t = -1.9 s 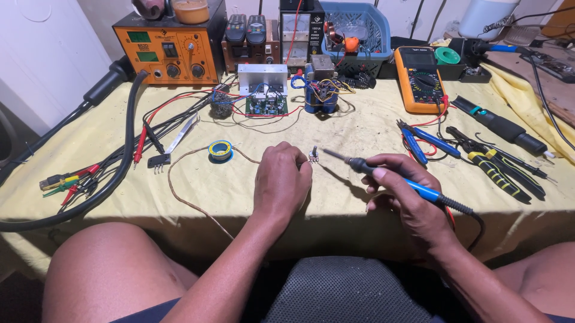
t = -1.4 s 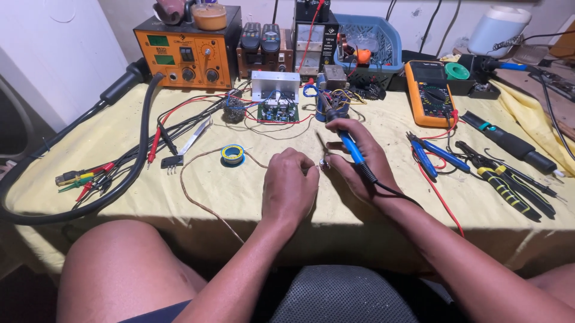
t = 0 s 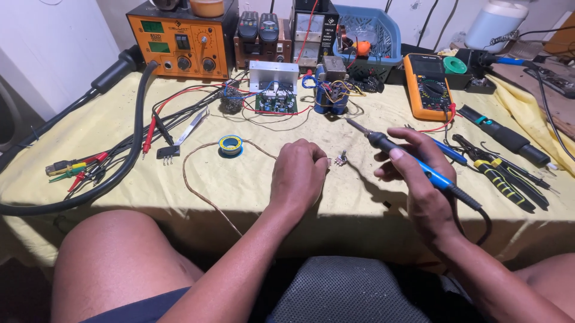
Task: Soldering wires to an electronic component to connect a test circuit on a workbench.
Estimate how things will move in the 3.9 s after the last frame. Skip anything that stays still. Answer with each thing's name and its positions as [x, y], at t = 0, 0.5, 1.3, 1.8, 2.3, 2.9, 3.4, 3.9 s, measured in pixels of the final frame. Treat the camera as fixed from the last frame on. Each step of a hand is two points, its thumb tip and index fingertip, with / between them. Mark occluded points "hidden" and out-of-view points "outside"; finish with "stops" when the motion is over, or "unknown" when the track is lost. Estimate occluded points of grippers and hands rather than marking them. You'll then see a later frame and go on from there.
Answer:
blue soldering iron: [411, 161] [419, 191] [409, 194] stops
right hand: [394, 151]/[388, 134] [403, 184]/[397, 171] [389, 185]/[384, 175] stops

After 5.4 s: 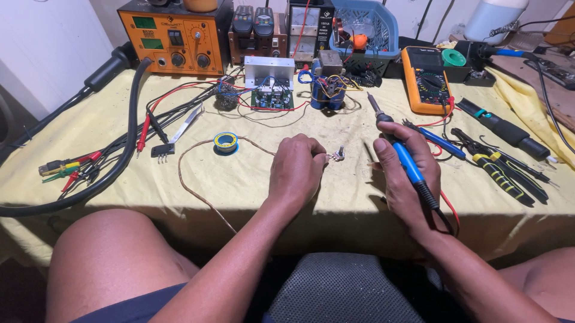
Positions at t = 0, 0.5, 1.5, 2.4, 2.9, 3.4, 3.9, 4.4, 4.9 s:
blue soldering iron: [398, 148] [405, 189] [397, 191] [397, 192] [407, 186] [408, 159] [404, 159] [402, 162] [398, 137]
small metal potentiometer: [339, 155] [339, 155] [339, 155] [339, 155] [339, 155] [337, 155] [338, 156] [337, 156] [352, 140]
left hand: [323, 159]/[323, 160] [322, 157]/[323, 160] [322, 159]/[323, 159] [322, 159]/[322, 159] [322, 159]/[322, 160] [322, 160]/[322, 160] [322, 160]/[322, 159] [322, 158]/[322, 159] [335, 143]/[337, 141]
right hand: [378, 138]/[381, 124] [384, 182]/[374, 174] [372, 184]/[361, 177] [372, 184]/[362, 177] [388, 173]/[381, 162] [391, 150]/[392, 134] [390, 150]/[391, 133] [386, 152]/[385, 134] [369, 136]/[373, 120]

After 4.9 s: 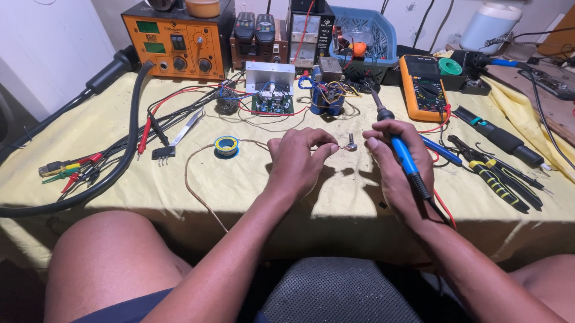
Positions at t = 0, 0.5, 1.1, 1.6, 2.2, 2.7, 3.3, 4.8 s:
blue soldering iron: [396, 142] [386, 135] [381, 139] [370, 145] [351, 156] [350, 156] [348, 157] [348, 161]
small metal potentiometer: [351, 144] [349, 151] [345, 152] [339, 154] [328, 163] [325, 167] [323, 167] [324, 173]
short thin black wire: hidden hidden [325, 142] [308, 136] [293, 138] [294, 134] [299, 136] [311, 149]
left hand: [334, 147]/[336, 146] [331, 141]/[337, 140] [316, 143]/[320, 142] [289, 132]/[298, 128] [294, 136]/[288, 107] [301, 132]/[288, 111] [309, 138]/[302, 115] [311, 171]/[317, 135]
right hand: [368, 140]/[372, 125] [354, 136]/[362, 118] [354, 139]/[357, 124] [347, 143]/[348, 131] [336, 157]/[330, 143] [333, 161]/[328, 145] [333, 160]/[326, 148] [330, 168]/[328, 151]

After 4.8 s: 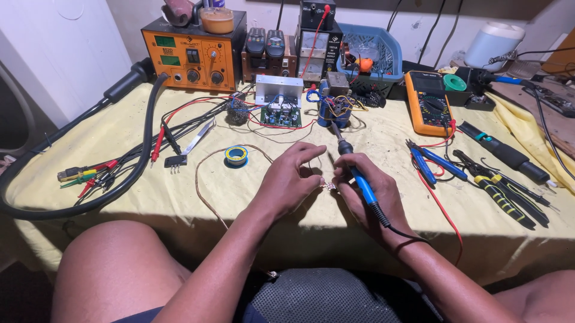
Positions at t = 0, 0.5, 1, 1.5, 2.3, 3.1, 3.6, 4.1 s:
blue soldering iron: [356, 174] [358, 177] [360, 172] [374, 166] [385, 147] [391, 171] [397, 173] [399, 171]
small metal potentiometer: [332, 186] [333, 187] [333, 186] [336, 192] [336, 192] [336, 192] [337, 194] [326, 170]
short thin black wire: [319, 161] [318, 163] [314, 162] [322, 153] [332, 151] [306, 141] [302, 158] [306, 154]
left hand: [318, 182]/[325, 148] [317, 184]/[325, 151] [315, 167]/[322, 149] [319, 162]/[315, 140] [331, 157]/[330, 145] [307, 145]/[307, 141] [319, 192]/[328, 181] [312, 173]/[315, 168]
right hand: [337, 181]/[336, 164] [340, 182]/[336, 166] [336, 179]/[339, 163] [356, 164]/[354, 151] [357, 149]/[366, 132] [378, 165]/[375, 152] [385, 165]/[382, 151] [387, 166]/[383, 153]

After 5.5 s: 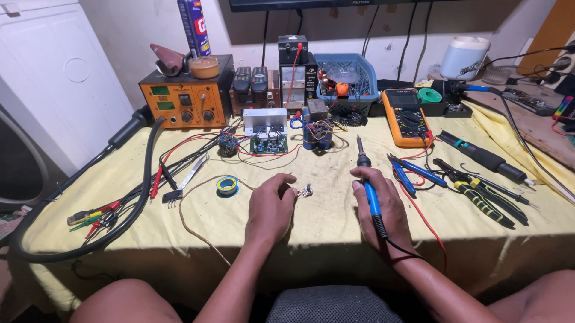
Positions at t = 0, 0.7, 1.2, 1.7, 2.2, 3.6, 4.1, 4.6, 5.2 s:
blue soldering iron: [368, 185] [368, 186] [367, 185] [366, 186] [363, 186] hidden hidden hidden [511, 55]
small metal potentiometer: [306, 191] [307, 191] [306, 191] [305, 191] [305, 190] [308, 176] [309, 174] [305, 175] [311, 188]
left hand: [291, 190]/[294, 180] [291, 191]/[295, 181] [290, 190]/[295, 181] [289, 189]/[295, 184] [289, 189]/[295, 185] [294, 181]/[299, 179] [294, 180]/[300, 178] [291, 178]/[297, 174] [296, 183]/[299, 171]

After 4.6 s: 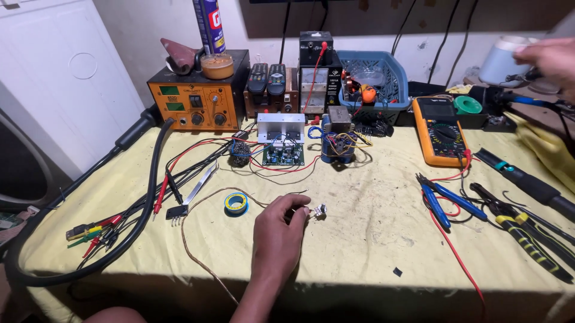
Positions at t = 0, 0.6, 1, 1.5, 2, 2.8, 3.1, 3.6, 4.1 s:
small metal potentiometer: [320, 211] [326, 221] [324, 222] [317, 229] stops
short thin black wire: [295, 193] [296, 200] [297, 205] [296, 195] [290, 195] [290, 199] [289, 199] [292, 197] [294, 213]
left hand: [304, 210]/[311, 204] [308, 218]/[313, 203] [301, 219]/[292, 189] [294, 194]/[294, 185] [297, 194]/[297, 173] [289, 179]/[292, 170] [288, 173]/[291, 167] [286, 170]/[294, 169] [296, 210]/[288, 192]
right hand: [542, 37]/[537, 38] [322, 225]/[317, 210] [324, 227]/[320, 215] [317, 233]/[312, 223] stops

